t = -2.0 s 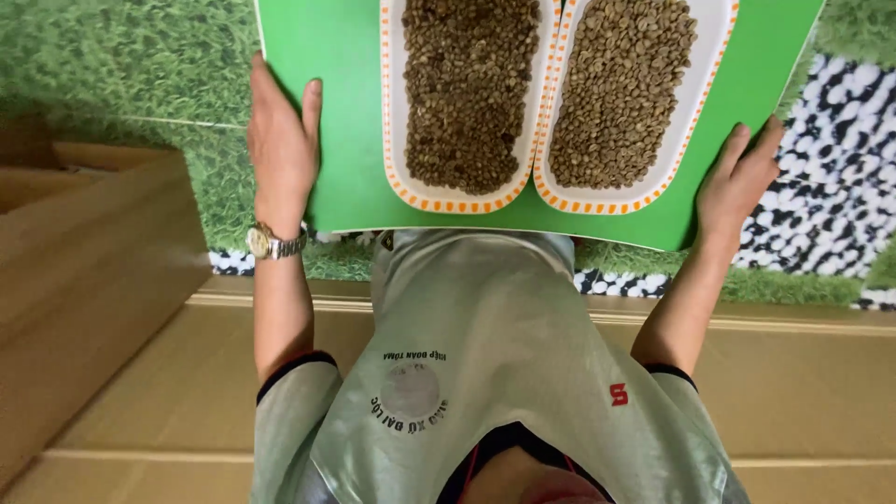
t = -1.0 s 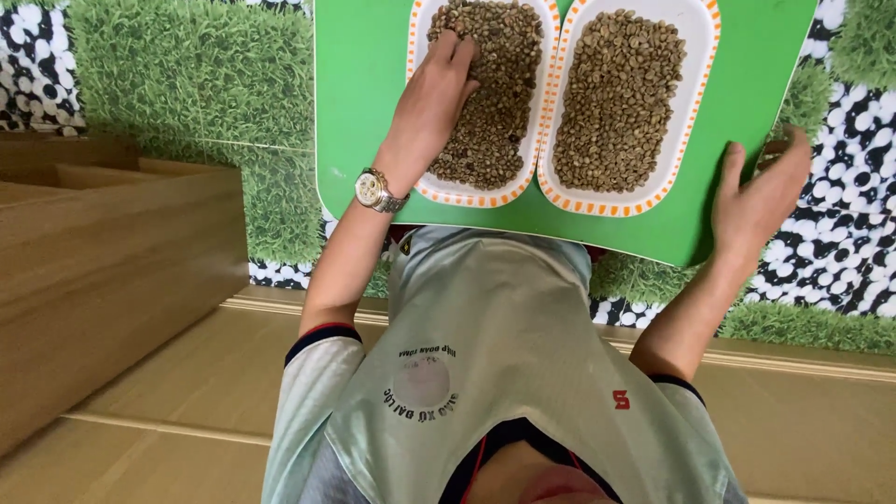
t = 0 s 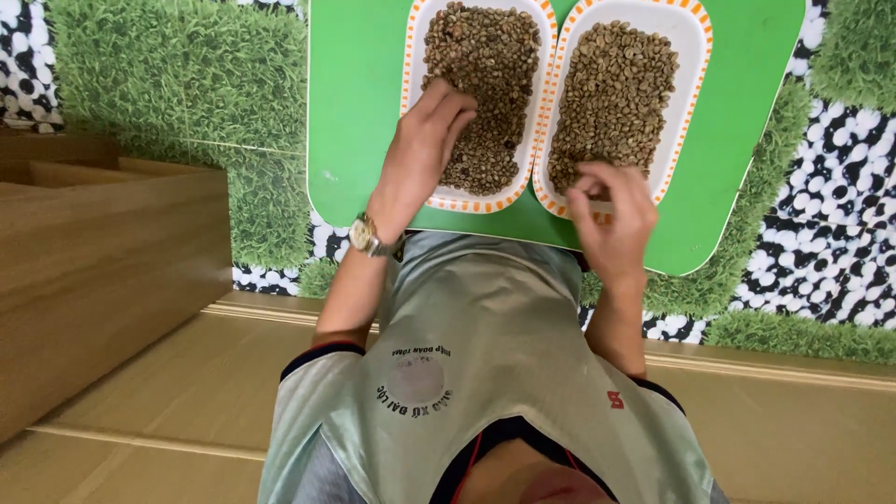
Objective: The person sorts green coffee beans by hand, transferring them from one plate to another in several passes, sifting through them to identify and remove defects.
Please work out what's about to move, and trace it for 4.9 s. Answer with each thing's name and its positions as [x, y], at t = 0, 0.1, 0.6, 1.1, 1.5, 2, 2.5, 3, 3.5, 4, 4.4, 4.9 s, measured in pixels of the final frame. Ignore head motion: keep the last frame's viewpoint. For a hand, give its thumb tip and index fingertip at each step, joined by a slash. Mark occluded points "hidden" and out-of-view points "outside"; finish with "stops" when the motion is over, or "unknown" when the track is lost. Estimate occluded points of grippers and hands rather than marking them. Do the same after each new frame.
left hand: [470, 115]/[473, 108] [480, 143]/[485, 140] [546, 187]/[562, 183] [602, 176]/[643, 159] [499, 115]/[498, 84] [476, 98]/[484, 87] [468, 96]/[482, 82] [473, 97]/[484, 84] [560, 181]/[578, 175] [586, 168]/[606, 171] [582, 170]/[605, 155] [526, 104]/[537, 71]
right hand: [576, 181]/[581, 165] [537, 191]/[547, 175] [553, 187]/[550, 191] [623, 179]/[625, 188] [608, 182]/[612, 186] [596, 184]/[600, 185] [589, 185]/[592, 186] [583, 188]/[586, 187] [566, 178]/[568, 177] [606, 174]/[604, 172] [616, 166]/[625, 169] [606, 169]/[616, 166]

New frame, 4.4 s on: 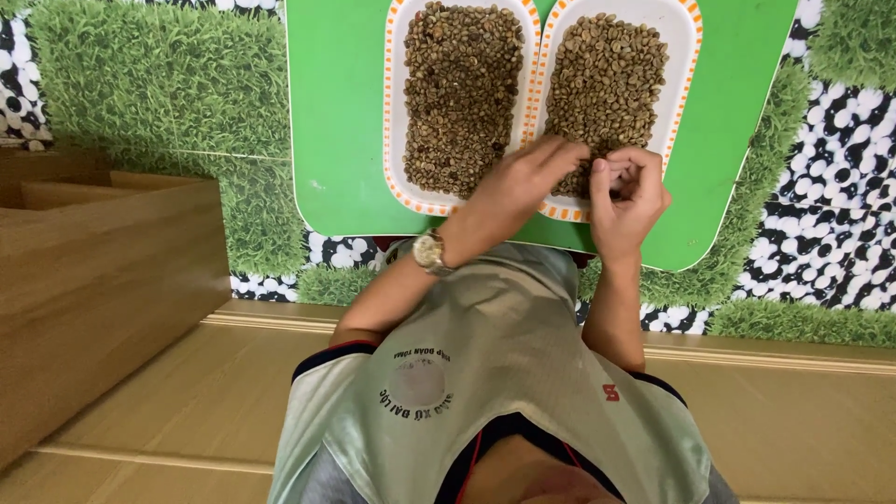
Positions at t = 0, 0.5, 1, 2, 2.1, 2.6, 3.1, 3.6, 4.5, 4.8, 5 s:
left hand: [568, 163]/[591, 147] [511, 98]/[519, 64] [469, 102]/[490, 70] [499, 193]/[491, 174] [494, 187]/[491, 171] [454, 141]/[479, 119] [443, 112]/[449, 86] [448, 125]/[458, 108] [442, 131]/[451, 121] [504, 185]/[515, 164] [544, 203]/[550, 192]
right hand: [605, 157]/[614, 159] [595, 160]/[605, 157] [592, 160]/[601, 155] [592, 161]/[593, 163] [592, 161]/[592, 162] [589, 158]/[590, 160] [587, 158]/[590, 157] [589, 157]/[593, 153] [589, 157]/[593, 155] [568, 165]/[570, 163] [571, 173]/[573, 168]

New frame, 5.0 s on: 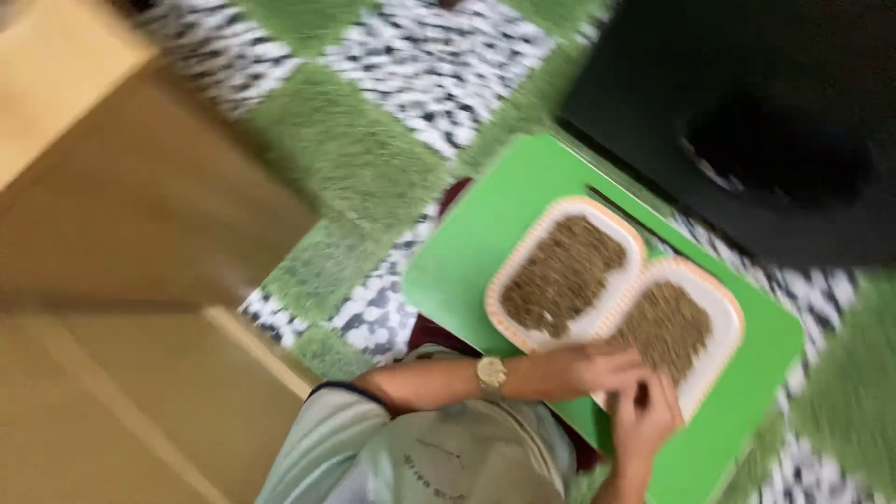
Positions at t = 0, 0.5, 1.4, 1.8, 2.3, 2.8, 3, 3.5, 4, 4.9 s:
left hand: [619, 389]/[632, 384] [617, 379]/[638, 375] [586, 295]/[604, 279] [585, 290]/[602, 283] [596, 299]/[608, 295] [640, 397]/[671, 411] [650, 396]/[672, 411] [653, 397]/[669, 407] [621, 345]/[641, 344] [607, 292]/[614, 288]
right hand: [629, 384]/[632, 382] [625, 375]/[627, 372] [657, 403]/[669, 405] [656, 400]/[662, 403] [653, 402]/[659, 405] [653, 401]/[655, 401] [657, 401]/[654, 403] [656, 403]/[651, 410] [662, 404]/[666, 410] [649, 400]/[655, 402]

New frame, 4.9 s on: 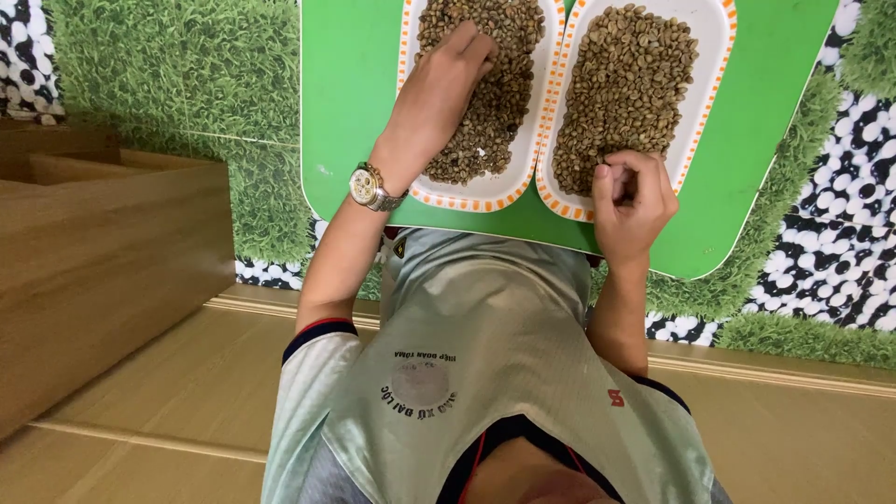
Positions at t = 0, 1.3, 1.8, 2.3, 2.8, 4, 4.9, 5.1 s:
left hand: [485, 67]/[490, 55] [587, 159]/[616, 131] [610, 197]/[627, 133] [564, 153]/[591, 116] [502, 76]/[509, 39] [505, 55]/[507, 47] [520, 103]/[525, 106] [580, 180]/[599, 179]
right hand: [603, 162]/[610, 161] [597, 163]/[622, 155] [611, 163]/[622, 156] [614, 161]/[627, 157] [610, 160]/[621, 157] [605, 162]/[614, 158] [599, 163]/[607, 159] [572, 185]/[588, 168]

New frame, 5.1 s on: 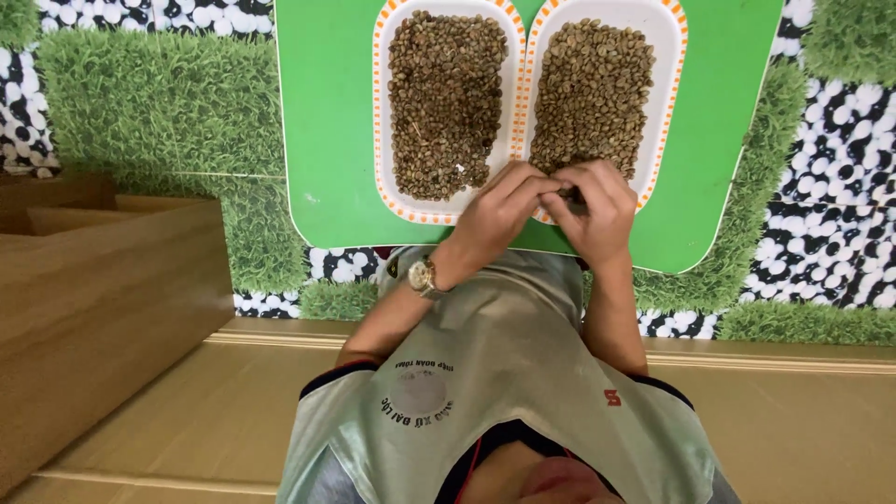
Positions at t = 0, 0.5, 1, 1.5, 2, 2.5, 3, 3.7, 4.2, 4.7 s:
left hand: [545, 187]/[562, 185] [559, 173]/[575, 179] [560, 170]/[570, 174] [527, 151]/[548, 131] [419, 84]/[411, 58] [414, 76]/[413, 67] [536, 167]/[548, 169] [405, 165]/[407, 160] [412, 141]/[422, 120] [436, 127]/[431, 88]
right hand: [539, 192]/[555, 175] [561, 176]/[566, 164] [578, 170]/[580, 161] [576, 167]/[587, 159] [568, 169]/[573, 161] [567, 170]/[574, 163] [568, 170]/[574, 163] [475, 119]/[468, 90] [471, 89]/[454, 66] [477, 107]/[458, 82]

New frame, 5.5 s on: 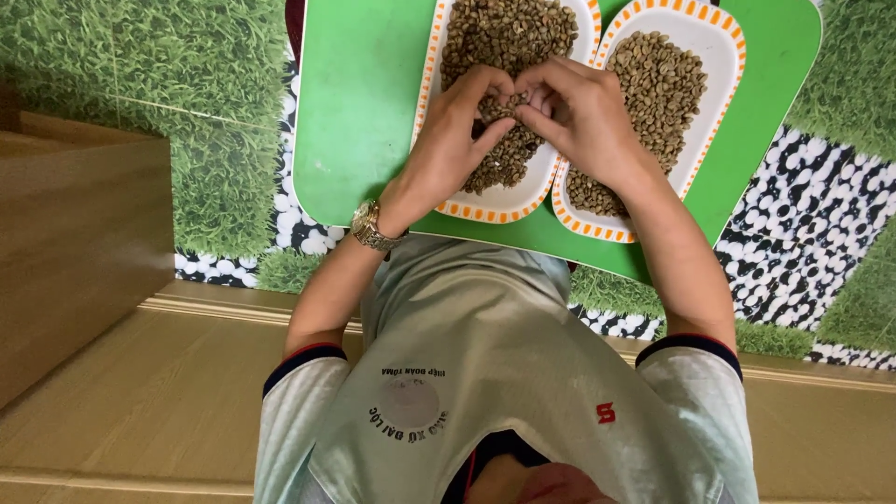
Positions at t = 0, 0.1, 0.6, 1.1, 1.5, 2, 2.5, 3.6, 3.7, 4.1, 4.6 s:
green coffee bean: [515, 102] [516, 103] [517, 106] [519, 107] [533, 122] [605, 160] [636, 159] hidden hidden hidden hidden
left hand: [510, 128]/[509, 92] [510, 127]/[509, 90] [514, 123]/[513, 96] [515, 122]/[514, 94] [529, 136]/[538, 112] [603, 162]/[619, 155] [625, 169]/[651, 147] [485, 114]/[490, 84] [492, 115]/[498, 86] [496, 118]/[504, 93] [497, 115]/[507, 95]
right hand: [521, 113]/[520, 88] [524, 113]/[523, 91] [528, 115]/[526, 96] [527, 113]/[526, 96] [542, 124]/[540, 107] [609, 154]/[610, 150] [636, 163]/[649, 152] [622, 171]/[636, 157] [617, 172]/[629, 163] [613, 174]/[620, 170] [611, 174]/[618, 170]

